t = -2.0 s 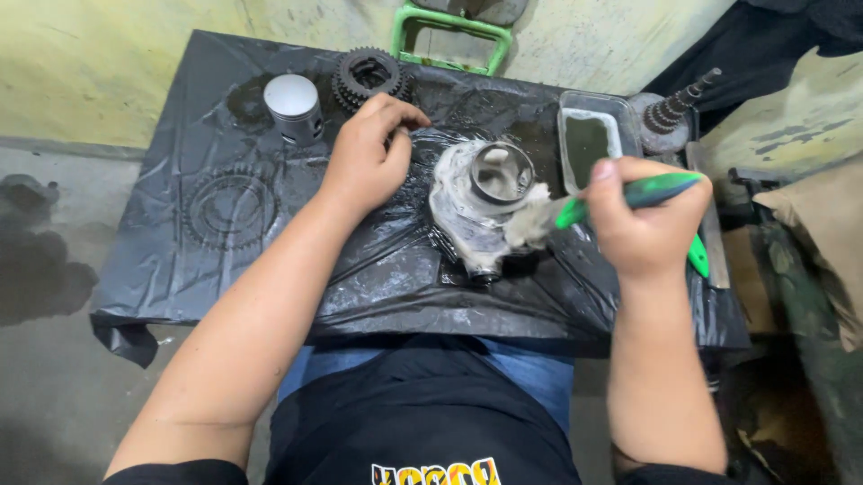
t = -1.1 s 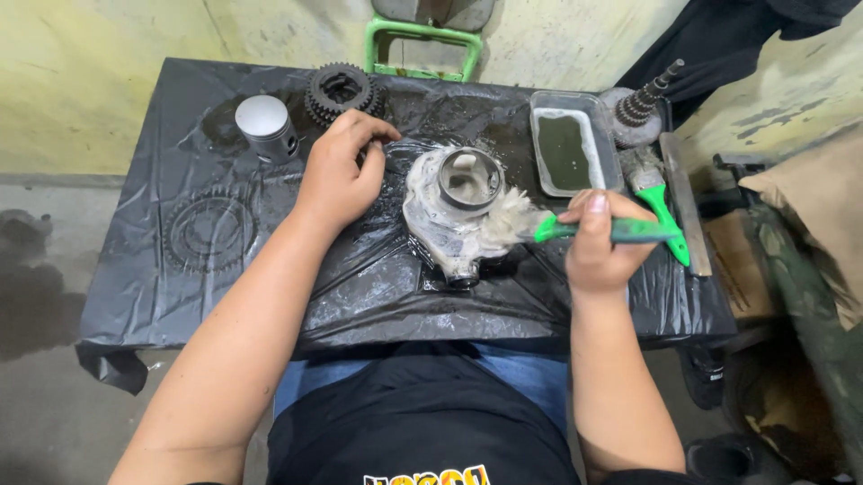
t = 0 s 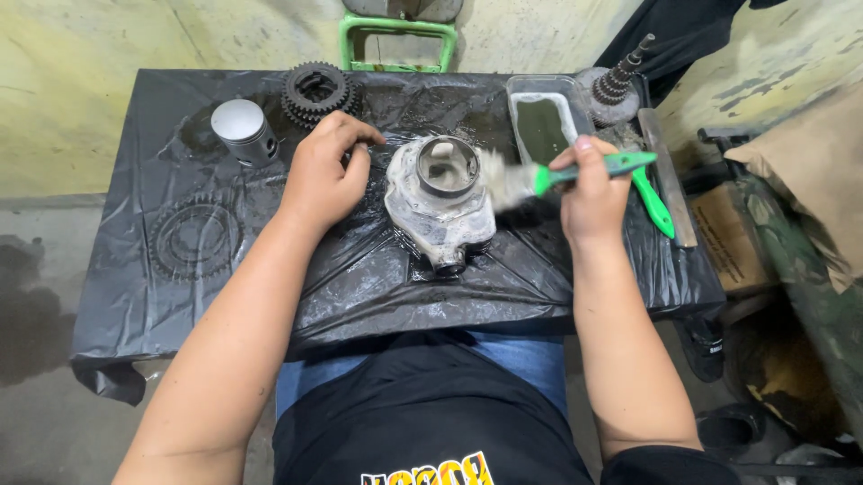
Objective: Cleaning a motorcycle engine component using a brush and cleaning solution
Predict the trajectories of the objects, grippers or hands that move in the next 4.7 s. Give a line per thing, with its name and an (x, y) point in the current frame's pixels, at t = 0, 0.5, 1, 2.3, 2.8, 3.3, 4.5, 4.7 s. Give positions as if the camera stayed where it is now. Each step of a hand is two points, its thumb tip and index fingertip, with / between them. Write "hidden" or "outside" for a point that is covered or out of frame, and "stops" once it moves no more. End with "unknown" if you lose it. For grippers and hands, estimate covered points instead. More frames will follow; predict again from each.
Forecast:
paintbrush with dark grey and green handle: (561, 175) (567, 178) (558, 170) (566, 186) (560, 161) (562, 168) (562, 139) (525, 126)
left hand: (357, 140)/(381, 138) (362, 145)/(382, 143) (362, 145)/(384, 144) (368, 151)/(386, 151) (371, 154)/(389, 153) (369, 153)/(388, 151) (368, 154)/(384, 152) (363, 159)/(384, 154)
right hand: (584, 138)/(567, 161) (584, 140)/(571, 163) (577, 136)/(570, 145) (583, 140)/(562, 172) (582, 129)/(556, 148) (586, 132)/(559, 157) (645, 120)/(578, 128) (547, 83)/(524, 118)

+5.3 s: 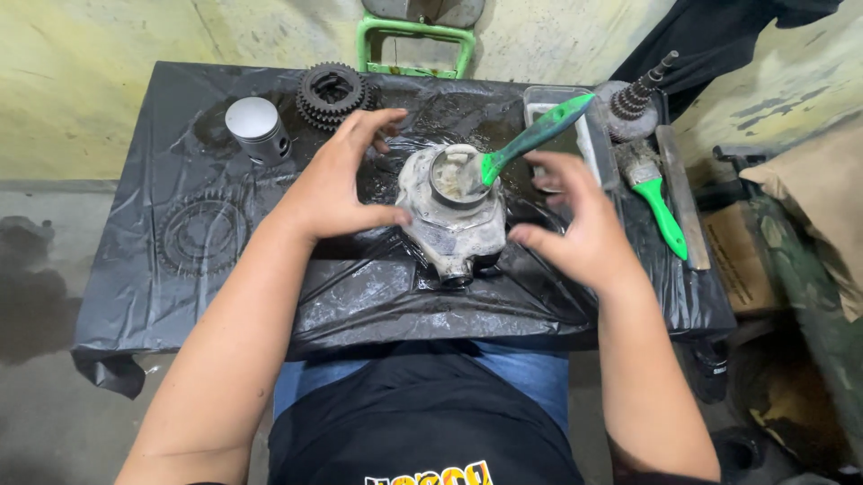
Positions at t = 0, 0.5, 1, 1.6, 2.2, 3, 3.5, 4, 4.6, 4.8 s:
paintbrush with bright green handle: (653, 197) (653, 197) (653, 197) (679, 194) (744, 139) (622, 135) (647, 139) (744, 127) (712, 150) (746, 155)
left hand: (413, 229)/(401, 115) (407, 228)/(410, 115) (393, 162)/(405, 117) stops
right hand: (507, 233)/(534, 158) (492, 252)/(541, 152) (650, 181)/(675, 149) (656, 224)/(674, 207) (747, 170)/(740, 149) (624, 119)/(628, 118) (655, 134)/(642, 133) (775, 119)/(745, 121) (761, 133)/(713, 152) (820, 142)/(752, 162)

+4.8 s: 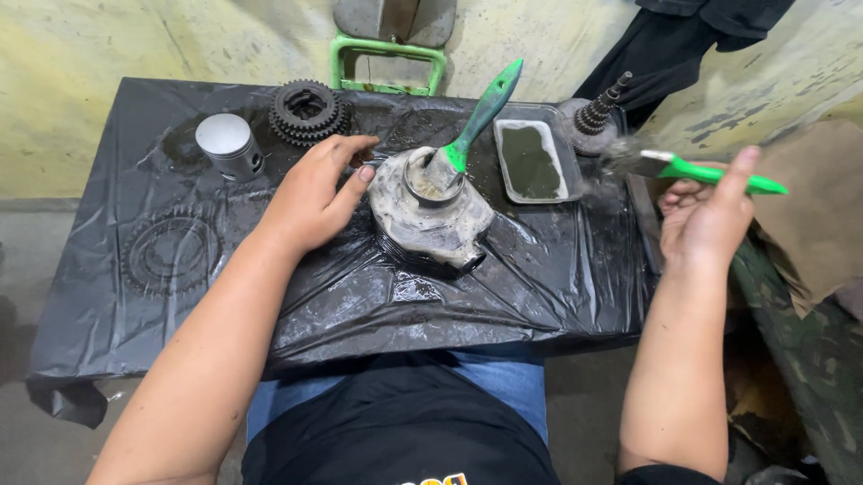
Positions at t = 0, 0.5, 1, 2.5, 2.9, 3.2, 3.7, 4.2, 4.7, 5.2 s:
paintbrush with bright green handle: (684, 170) (660, 222) (537, 302) (516, 298) (506, 295) (505, 297) (502, 296) (510, 292) (524, 270) (527, 263)
left hand: (369, 171)/(375, 142) (370, 175)/(374, 146) (369, 169)/(377, 141) (375, 172)/(386, 149) (371, 165)/(384, 146) (371, 164)/(384, 146) (375, 163)/(388, 148) (371, 167)/(384, 152) (367, 162)/(377, 154) (350, 144)/(368, 155)
right hand: (756, 156)/(701, 174) (716, 214)/(668, 218) (557, 327)/(544, 306) (538, 333)/(499, 303) (521, 325)/(506, 297) (517, 325)/(512, 291) (517, 315)/(497, 302) (505, 320)/(517, 296) (530, 287)/(528, 276) (537, 286)/(533, 252)

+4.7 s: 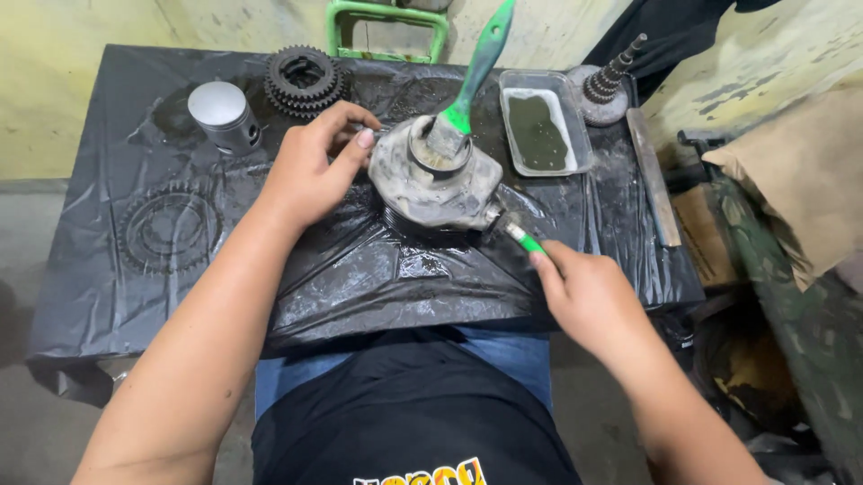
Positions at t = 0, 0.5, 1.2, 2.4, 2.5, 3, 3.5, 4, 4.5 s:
paintbrush with bright green handle: (530, 245) (534, 238) (515, 241) (512, 245) (519, 234) (537, 198) (527, 190) (523, 208) (512, 218)
soapy metal engine cylinder block: (434, 181) (431, 179) (428, 174) (425, 172) (427, 169) (428, 167) (426, 168) (422, 168) (418, 171)
left hand: (367, 132)/(377, 124) (349, 113)/(368, 125) (362, 122)/(374, 131) (363, 124)/(370, 124) (359, 123)/(367, 130) (347, 107)/(363, 136) (353, 116)/(369, 135) (361, 115)/(369, 135) (358, 114)/(373, 120)
right hand: (536, 261)/(534, 251) (544, 261)/(540, 226) (524, 254)/(517, 233) (522, 265)/(529, 236) (523, 255)/(532, 231) (554, 195)/(551, 227) (567, 204)/(566, 206) (533, 201)/(532, 218) (549, 203)/(523, 204)

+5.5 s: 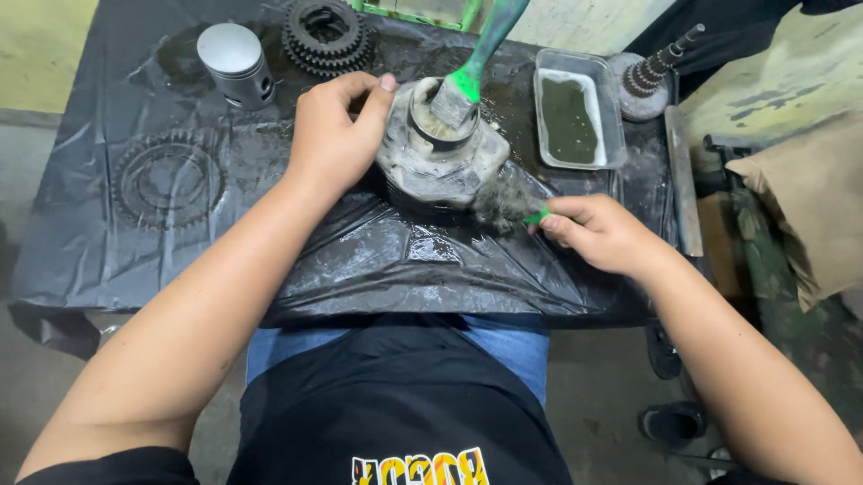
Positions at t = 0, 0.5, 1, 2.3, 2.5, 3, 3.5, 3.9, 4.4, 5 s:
paintbrush with bright green handle: (537, 214) (539, 220) (573, 239) (541, 222) (537, 218) (530, 222) (533, 236) (529, 222) (541, 209) (539, 189)
left hand: (389, 82)/(392, 105) (389, 84)/(395, 101) (386, 87)/(395, 98) (390, 89)/(397, 96) (393, 89)/(397, 94) (397, 87)/(404, 83) (397, 91)/(404, 87) (381, 93)/(397, 91) (373, 74)/(384, 101) (377, 79)/(378, 106)
right hand: (545, 221)/(533, 234) (550, 212)/(533, 252) (578, 257)/(568, 248) (560, 229)/(550, 201) (554, 231)/(550, 200) (545, 215)/(537, 242) (543, 255)/(541, 232) (541, 233)/(530, 246) (558, 249)/(562, 207) (559, 193)/(553, 183)

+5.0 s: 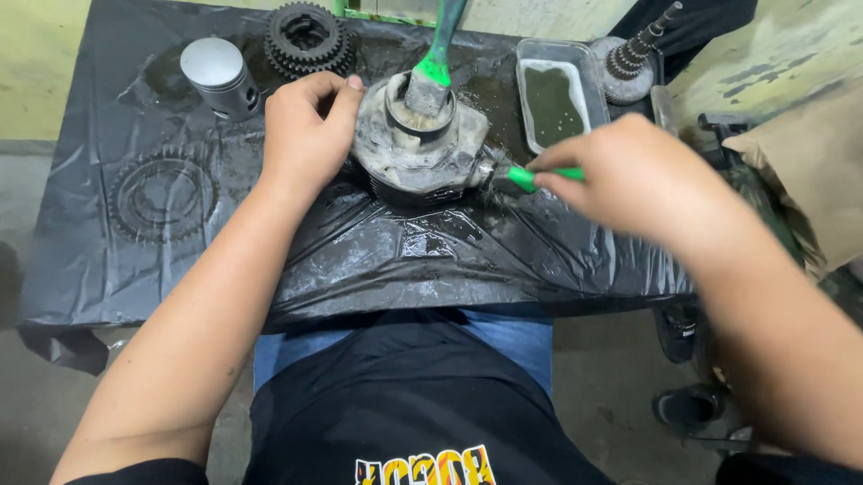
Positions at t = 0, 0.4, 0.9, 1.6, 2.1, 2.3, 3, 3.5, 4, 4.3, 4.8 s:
paintbrush with bright green handle: (523, 178) (530, 176) (529, 197) (526, 199) (519, 207) (514, 207) (514, 209) (513, 215) (522, 207) stops
left hand: (354, 82)/(359, 109) (356, 84)/(361, 108) (361, 87)/(365, 107) (367, 89)/(373, 102) (353, 83)/(364, 92) (358, 83)/(367, 92) (368, 88)/(374, 88) (365, 84)/(373, 91) (364, 85)/(368, 95) stops
right hand: (542, 181)/(537, 171) (540, 162)/(550, 181) (540, 204)/(552, 189) (538, 196)/(526, 228) (534, 233)/(538, 205) (521, 232)/(540, 209) (522, 195)/(530, 231) (525, 233)/(523, 201) (536, 207)/(524, 233) (535, 203)/(510, 228) (537, 232)/(538, 200)

